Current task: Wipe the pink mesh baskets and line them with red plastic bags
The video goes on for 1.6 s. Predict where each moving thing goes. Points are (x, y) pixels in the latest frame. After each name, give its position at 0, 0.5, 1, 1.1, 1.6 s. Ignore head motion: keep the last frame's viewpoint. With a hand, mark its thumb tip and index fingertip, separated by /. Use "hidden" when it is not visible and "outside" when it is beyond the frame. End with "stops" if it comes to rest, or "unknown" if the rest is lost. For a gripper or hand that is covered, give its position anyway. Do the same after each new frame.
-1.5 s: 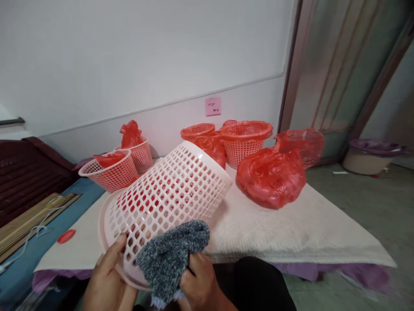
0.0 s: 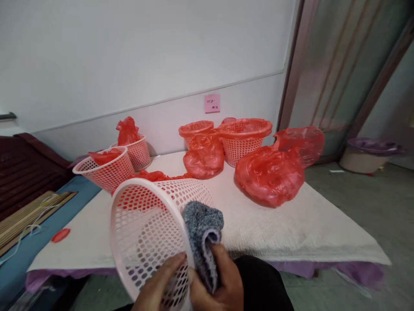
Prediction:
pink mesh basket: (158, 233) (166, 222) (170, 208) (162, 216) (155, 227)
blue-grey cleaning cloth: (204, 235) (215, 210) (160, 263) (182, 239) (195, 243)
left hand: (177, 288)/(177, 257) (155, 260)/(156, 254) (136, 239)/(139, 234) (134, 240)/(139, 227) (121, 244)/(129, 229)
right hand: (194, 270)/(201, 243) (214, 216)/(215, 207) (158, 296)/(152, 284) (186, 263)/(180, 256) (190, 256)/(197, 233)

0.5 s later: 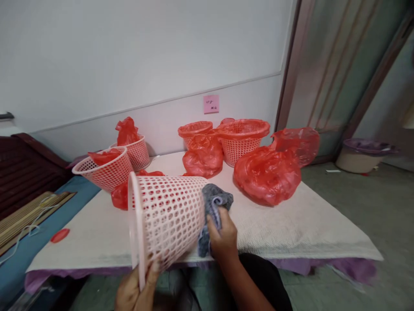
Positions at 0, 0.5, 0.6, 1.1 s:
pink mesh basket: (167, 220) (170, 207) (163, 215) (156, 226)
blue-grey cleaning cloth: (215, 209) (161, 261) (182, 237) (195, 241)
left hand: (156, 258)/(157, 252) (138, 238)/(140, 232) (135, 238)/(140, 226) (123, 242)/(130, 227)
right hand: (214, 214)/(214, 206) (160, 292)/(153, 281) (186, 260)/(181, 253) (190, 254)/(197, 231)

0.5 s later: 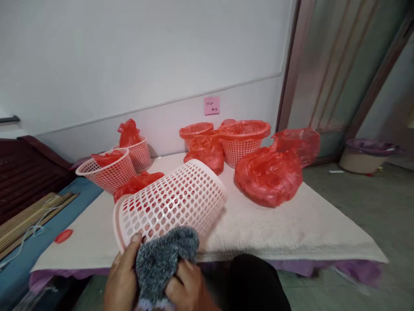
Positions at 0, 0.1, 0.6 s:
pink mesh basket: (171, 207) (164, 216) (157, 227)
blue-grey cleaning cloth: (163, 261) (183, 237) (196, 242)
left hand: (140, 238)/(142, 233) (137, 238)/(142, 227) (125, 242)/(133, 228)
right hand: (161, 292)/(155, 280) (188, 260)/(182, 253) (192, 254)/(198, 232)

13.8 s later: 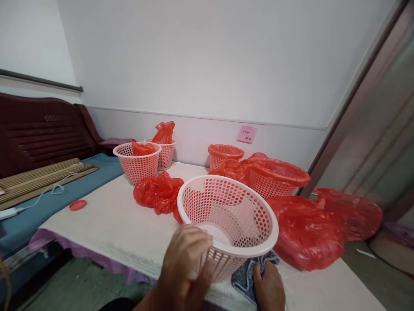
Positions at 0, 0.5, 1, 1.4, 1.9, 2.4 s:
blue-grey cleaning cloth: (249, 275) (245, 281) (247, 288) (245, 282) stops
red plastic bag: (163, 194) (163, 194) (164, 195) (162, 202) (163, 201) (163, 199)
left hand: (205, 257)/(212, 241) (178, 223)/(178, 223) (179, 217)/(178, 218) (179, 234)/(178, 232) (181, 235)/(180, 234) (165, 216)/(161, 210)

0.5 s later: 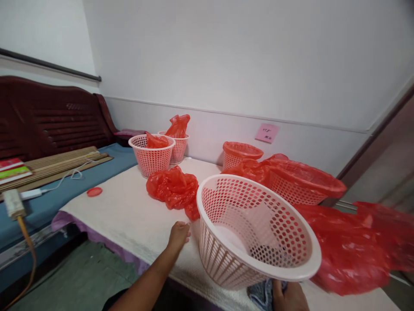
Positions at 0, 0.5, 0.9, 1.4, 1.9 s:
left hand: (191, 221)/(190, 221) (191, 215)/(190, 215) (191, 232)/(190, 230) (193, 234)/(192, 232) (178, 212)/(174, 206)

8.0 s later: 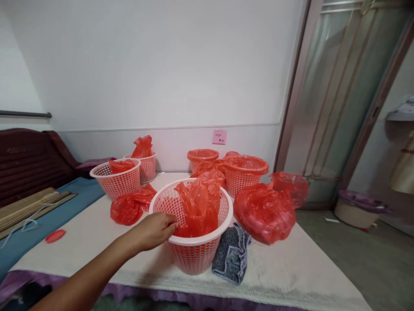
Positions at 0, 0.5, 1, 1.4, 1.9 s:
pink mesh basket: (191, 226) (191, 227) (189, 226) (187, 229) (181, 248)
red plastic bag: (201, 206) (206, 201) (200, 208) (200, 229) (193, 248)
left hand: (179, 224)/(171, 235) (203, 224)/(198, 220) (181, 236)/(181, 245) (172, 267)/(179, 271) (177, 220)/(182, 212)

